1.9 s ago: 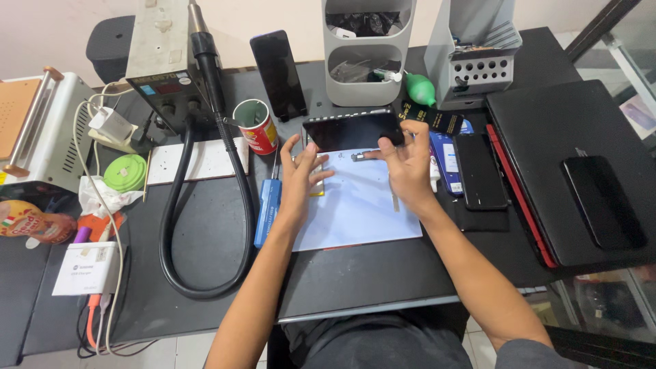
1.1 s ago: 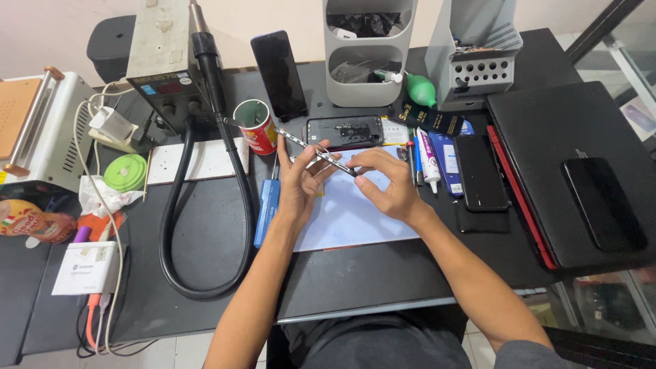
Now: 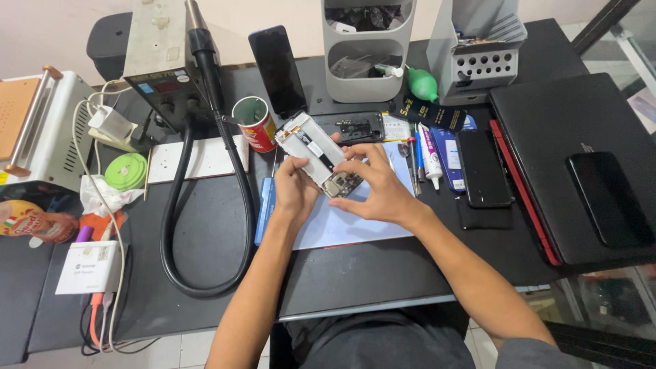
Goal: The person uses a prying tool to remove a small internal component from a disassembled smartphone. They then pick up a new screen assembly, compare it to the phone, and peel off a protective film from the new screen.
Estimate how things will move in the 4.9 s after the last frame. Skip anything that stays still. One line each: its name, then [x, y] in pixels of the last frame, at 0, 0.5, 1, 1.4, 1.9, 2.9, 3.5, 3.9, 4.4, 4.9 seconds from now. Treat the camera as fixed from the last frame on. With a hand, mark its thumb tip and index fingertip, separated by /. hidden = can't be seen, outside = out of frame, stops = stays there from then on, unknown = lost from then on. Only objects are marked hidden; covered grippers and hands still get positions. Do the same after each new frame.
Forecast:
disassembled smartphone with black screen: [318, 156] [314, 157] [315, 148] [338, 152] [351, 160] [335, 186] stops
thin black plastic sheet with yellow lettering: [430, 113] [430, 113] [430, 113] [430, 113] [430, 113] [430, 113] [434, 110] [401, 91] [409, 126] [411, 125]
left hand: [305, 160]/[324, 132] [299, 159]/[319, 131] [308, 160]/[323, 137] [334, 170]/[338, 148] [322, 155]/[316, 129] [299, 149]/[325, 140] [300, 150]/[331, 136] [302, 149]/[332, 134] [306, 151]/[339, 141] [306, 149]/[340, 139]
right hand: [335, 204]/[339, 173] [347, 188]/[338, 163] [354, 174]/[353, 144] [372, 146]/[365, 140] [368, 157]/[374, 126] [397, 137]/[394, 131] [442, 112]/[444, 109] [429, 109]/[425, 115] [365, 157]/[365, 157] [368, 156]/[368, 158]

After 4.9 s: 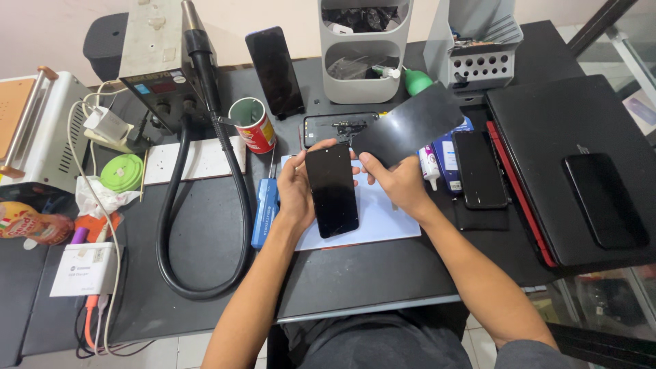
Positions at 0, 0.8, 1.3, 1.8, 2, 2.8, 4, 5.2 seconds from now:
thin black plastic sheet with yellow lettering: [408, 126] [402, 128] [400, 129] [398, 129] stops
left hand: [303, 151]/[338, 140] [311, 151]/[344, 145] [317, 151]/[349, 149] stops

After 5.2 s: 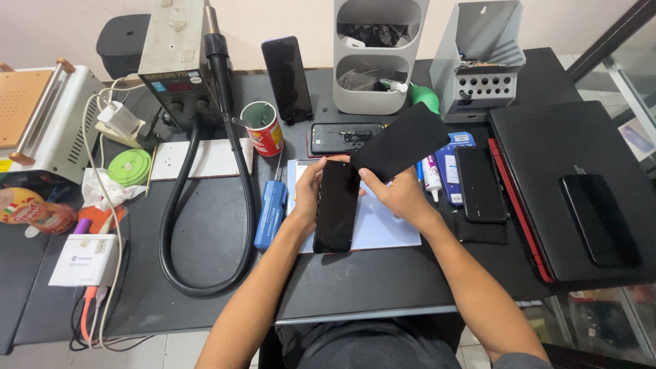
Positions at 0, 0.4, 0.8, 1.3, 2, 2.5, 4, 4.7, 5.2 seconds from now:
thin black plastic sheet with yellow lettering: [400, 142] [400, 142] [400, 142] [400, 141] [407, 140] [412, 138] [422, 132] [409, 169] [402, 171]
right hand: [364, 174]/[367, 163] [364, 174]/[366, 164] [364, 174]/[366, 162] [365, 172]/[369, 167] [372, 169]/[373, 170] [377, 165]/[377, 166] stops

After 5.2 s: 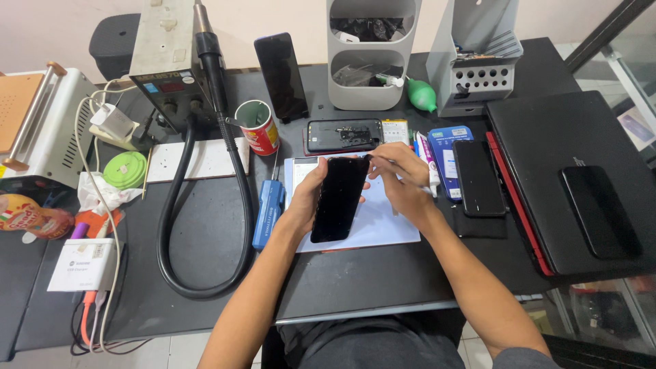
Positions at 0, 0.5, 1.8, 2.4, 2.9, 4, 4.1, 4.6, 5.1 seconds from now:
disassembled smartphone with black screen: [339, 199] [340, 200] [337, 201] [338, 203] [327, 197] [340, 199] [340, 200] [341, 198] [328, 187]
thin black plastic sheet with yellow lettering: [400, 167] [403, 165] [379, 179] [391, 147] [384, 147] [404, 135] [405, 132] [401, 130] [395, 135]
left hand: [320, 157]/[357, 160] [321, 158]/[360, 163] [325, 155]/[361, 172] [332, 158]/[362, 172] [309, 148]/[348, 155] [321, 157]/[352, 155] [322, 157]/[353, 155] [317, 154]/[351, 154] [287, 148]/[320, 136]
right hand: [375, 161]/[369, 154] [373, 163]/[374, 157] [367, 171]/[365, 159] [369, 168]/[372, 163] [371, 167]/[375, 161] [368, 162]/[370, 158] [369, 161]/[370, 157] [367, 163]/[370, 160] [359, 166]/[360, 165]

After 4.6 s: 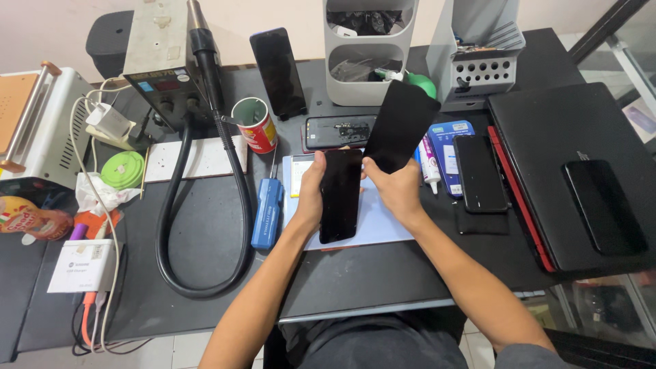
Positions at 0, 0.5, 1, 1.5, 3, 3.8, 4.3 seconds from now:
disassembled smartphone with black screen: [340, 196] [327, 184] [327, 178] [330, 171] [335, 175] [334, 179] [334, 184]
thin black plastic sheet with yellow lettering: [401, 126] [394, 131] [382, 135] [401, 151] [401, 123] [400, 126] [396, 132]
left hand: [316, 152]/[350, 151] [286, 146]/[319, 133] [309, 143]/[310, 130] [315, 148]/[350, 149] [341, 166]/[308, 127] [340, 162]/[309, 136] [344, 166]/[312, 140]
right hand: [367, 160]/[370, 156] [359, 163]/[359, 161] [348, 182]/[352, 168] [361, 169]/[360, 164] [366, 160]/[364, 153] [363, 165]/[360, 160] [358, 169]/[359, 168]

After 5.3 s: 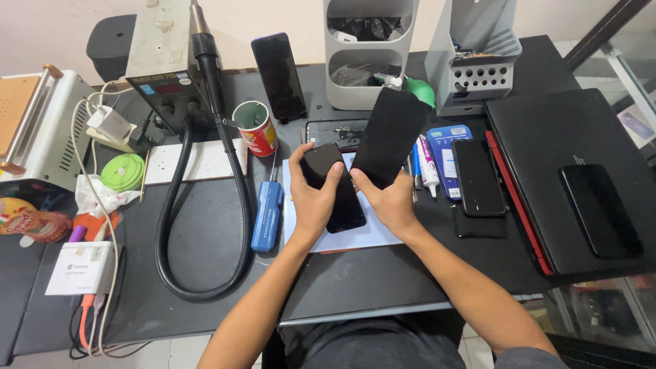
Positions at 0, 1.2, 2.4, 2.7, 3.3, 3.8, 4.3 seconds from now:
thin black plastic sheet with yellow lettering: [390, 138] [386, 154] [361, 185] [364, 172] [356, 179] [348, 165] [357, 160]

